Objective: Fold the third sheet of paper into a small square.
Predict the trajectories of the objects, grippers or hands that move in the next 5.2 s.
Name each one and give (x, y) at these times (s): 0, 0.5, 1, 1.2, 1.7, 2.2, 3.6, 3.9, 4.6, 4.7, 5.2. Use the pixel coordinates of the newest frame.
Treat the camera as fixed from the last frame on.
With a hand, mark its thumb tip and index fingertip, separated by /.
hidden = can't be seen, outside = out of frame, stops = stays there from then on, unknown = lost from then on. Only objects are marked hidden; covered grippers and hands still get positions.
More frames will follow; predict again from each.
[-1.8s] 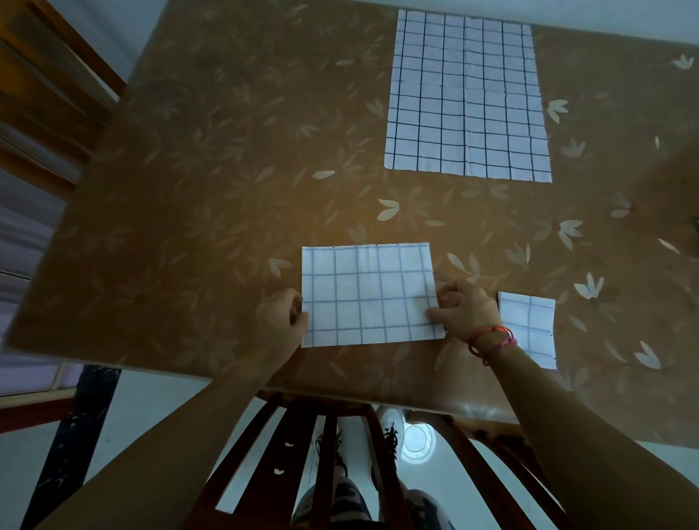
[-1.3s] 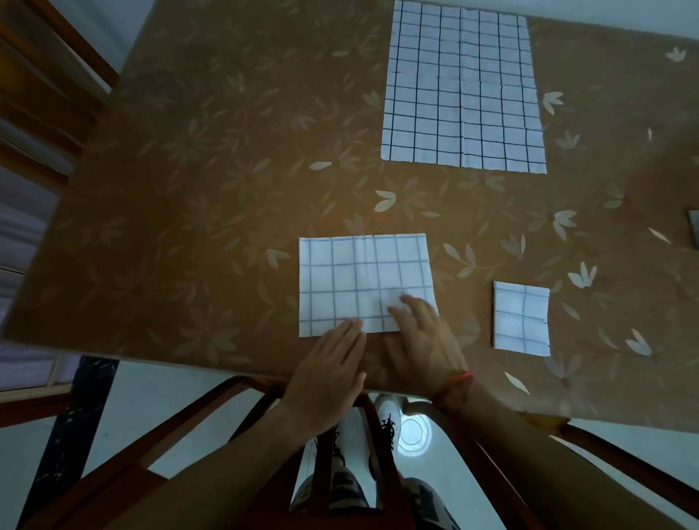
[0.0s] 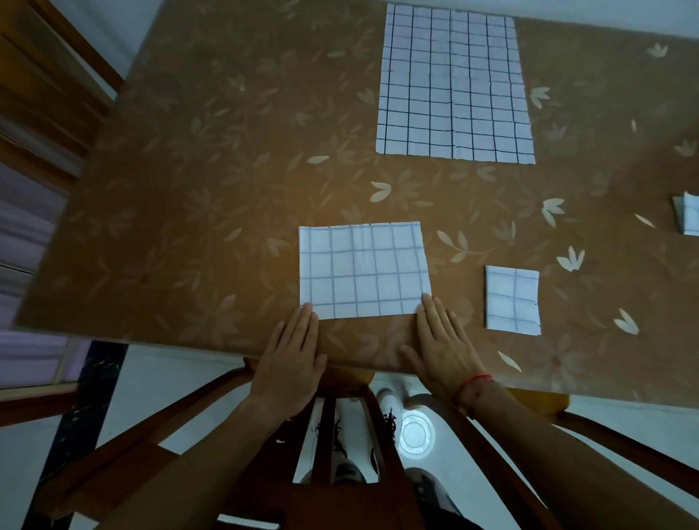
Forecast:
white grid-patterned sheet: (364, 270) (364, 270) (364, 270) (365, 270) (366, 270) (364, 278) (376, 319) (375, 311) (375, 290) stops
left hand: (322, 350)/(310, 315) (320, 345)/(313, 310) (319, 343)/(313, 309) (319, 344)/(313, 309) (321, 341)/(315, 308) (374, 343)/(362, 305) (322, 355)/(332, 335) (322, 345)/(330, 334) (325, 305)/(322, 289) (326, 308)/(325, 291) (332, 307)/(330, 277)
right hand: (404, 343)/(423, 309) (430, 283)/(428, 284) (429, 277)/(428, 275) (426, 286)/(430, 286) (418, 276)/(423, 275) (414, 300)/(418, 309) (416, 385)/(412, 342) (411, 353)/(418, 336) (414, 290)/(421, 293) (414, 288)/(422, 295) (392, 282)/(403, 268)

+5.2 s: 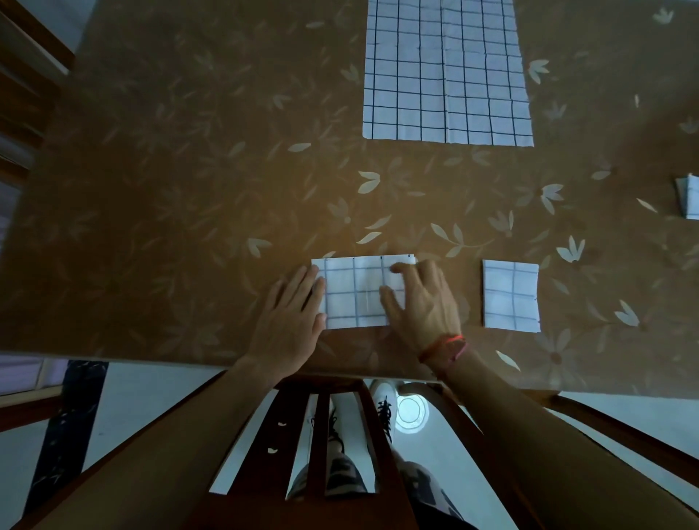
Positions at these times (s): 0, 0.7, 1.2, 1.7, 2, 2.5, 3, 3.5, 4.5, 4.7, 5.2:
white grid-patterned sheet: (364, 292) (364, 292) (364, 292) (364, 292) (366, 291) (366, 291) (373, 297) (375, 321) (369, 307) stops
left hand: (320, 312)/(317, 279) (320, 312)/(312, 277) (322, 312)/(313, 276) (324, 313)/(315, 274) (324, 313)/(315, 273) (326, 312)/(317, 270) (345, 344)/(345, 311) (341, 357)/(341, 334) (330, 315)/(333, 295) (330, 315)/(336, 291) (330, 315)/(331, 288)
right hand: (384, 285)/(395, 268) (332, 359)/(346, 310) (385, 356)/(408, 314) (391, 276)/(384, 249) (376, 260)/(366, 247) (396, 252)/(393, 243) (397, 303)/(404, 286) (429, 337)/(398, 327) (388, 304)/(399, 312) (391, 301)/(401, 313) (391, 296)/(408, 317)

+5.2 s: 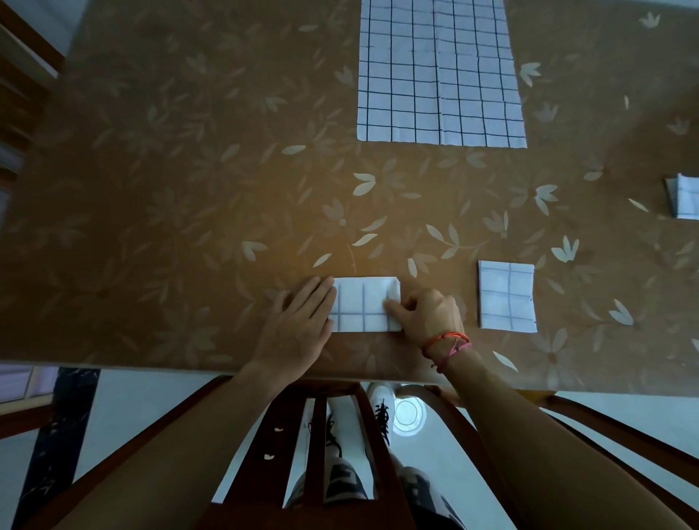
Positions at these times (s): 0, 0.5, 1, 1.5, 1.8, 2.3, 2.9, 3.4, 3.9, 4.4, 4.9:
white grid-patterned sheet: (364, 304) (371, 302) (371, 302) (371, 302) (379, 307) (384, 316) (327, 309) (183, 323) (135, 283) (132, 251) (142, 244)
left hand: (326, 318)/(327, 290) (331, 318)/(330, 289) (329, 319)/(327, 291) (330, 314)/(332, 289) (335, 293)/(339, 266) (330, 300)/(337, 298) (295, 282)/(282, 261) (213, 290)/(209, 282) (168, 269)/(168, 259) (149, 253)/(147, 248) (148, 242)/(151, 239)
right hand: (387, 298)/(404, 319) (331, 312)/(340, 280) (369, 318)/(384, 286) (379, 321)/(394, 295) (383, 320)/(394, 300) (379, 299)/(381, 267) (380, 285)/(394, 280) (274, 283)/(281, 283) (228, 275)/(235, 275) (205, 256)/(212, 256) (205, 253)/(209, 251)

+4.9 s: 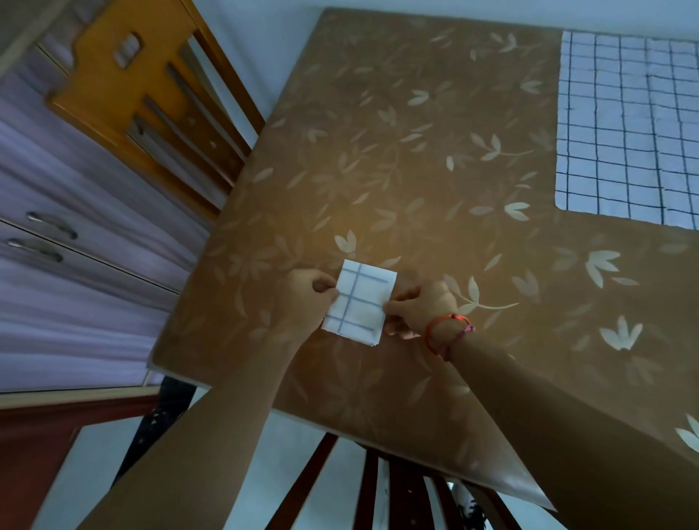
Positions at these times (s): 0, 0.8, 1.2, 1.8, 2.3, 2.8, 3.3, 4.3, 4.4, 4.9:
white grid-patterned sheet: (359, 302) (353, 316) stops
left hand: (333, 289)/(336, 286) (325, 304)/(327, 298) (325, 303)/(327, 298) (339, 314)/(343, 284) (329, 320)/(338, 285) (321, 352)/(326, 324) (321, 295)/(321, 306) (328, 305)/(327, 310) stops
right hand: (387, 310)/(391, 308) (387, 321)/(384, 324) (387, 321)/(385, 326) (351, 328)/(350, 296) (370, 335)/(380, 296) (367, 335)/(379, 294) (398, 293)/(395, 306) (388, 320)/(383, 322) (387, 319)/(384, 321) (390, 316)/(393, 324)

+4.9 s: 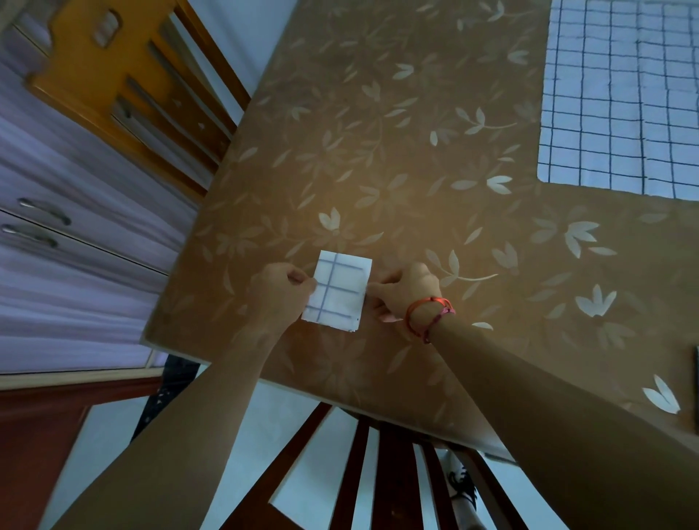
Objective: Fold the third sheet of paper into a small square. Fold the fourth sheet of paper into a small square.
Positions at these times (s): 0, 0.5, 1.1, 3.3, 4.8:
white grid-patterned sheet: (337, 291) (324, 283) stops
white grid-patterned sheet: (631, 96) (631, 96) (631, 96) (632, 133) (593, 350)
left hand: (310, 278)/(309, 281) (414, 277)/(404, 270) (691, 299)/(615, 250) (551, 197)/(574, 186) (491, 356)/(488, 363)
right hand: (371, 289)/(374, 297) (479, 287)/(475, 294) outside outside outside

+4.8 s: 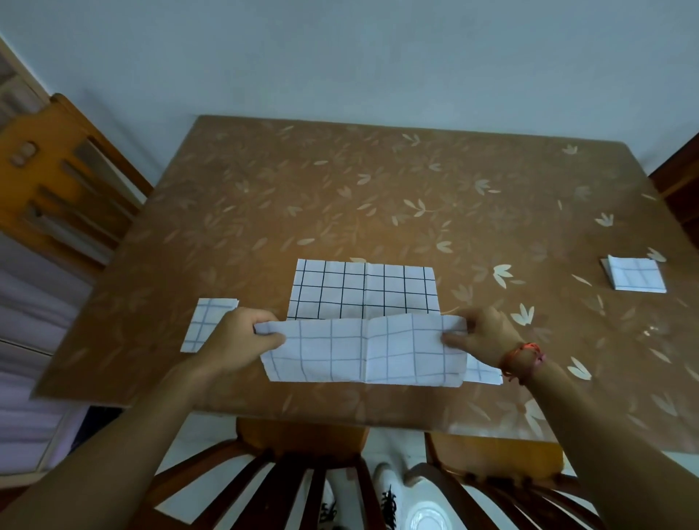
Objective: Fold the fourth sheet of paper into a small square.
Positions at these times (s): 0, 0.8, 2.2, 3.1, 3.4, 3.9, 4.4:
white grid-patterned sheet: (365, 328) (365, 302) (365, 307) stops
left hand: (283, 334)/(281, 339) (304, 260)/(289, 265) (353, 375)/(348, 349) (333, 372)/(326, 348) (334, 376)/(330, 343) (335, 375)/(329, 346) (299, 347)/(303, 336)
right hand: (444, 337)/(447, 333) (430, 276)/(434, 272) (353, 380)/(365, 356) (345, 385)/(354, 354) (356, 385)/(372, 352) (405, 381)/(421, 356) (424, 364)/(422, 349)

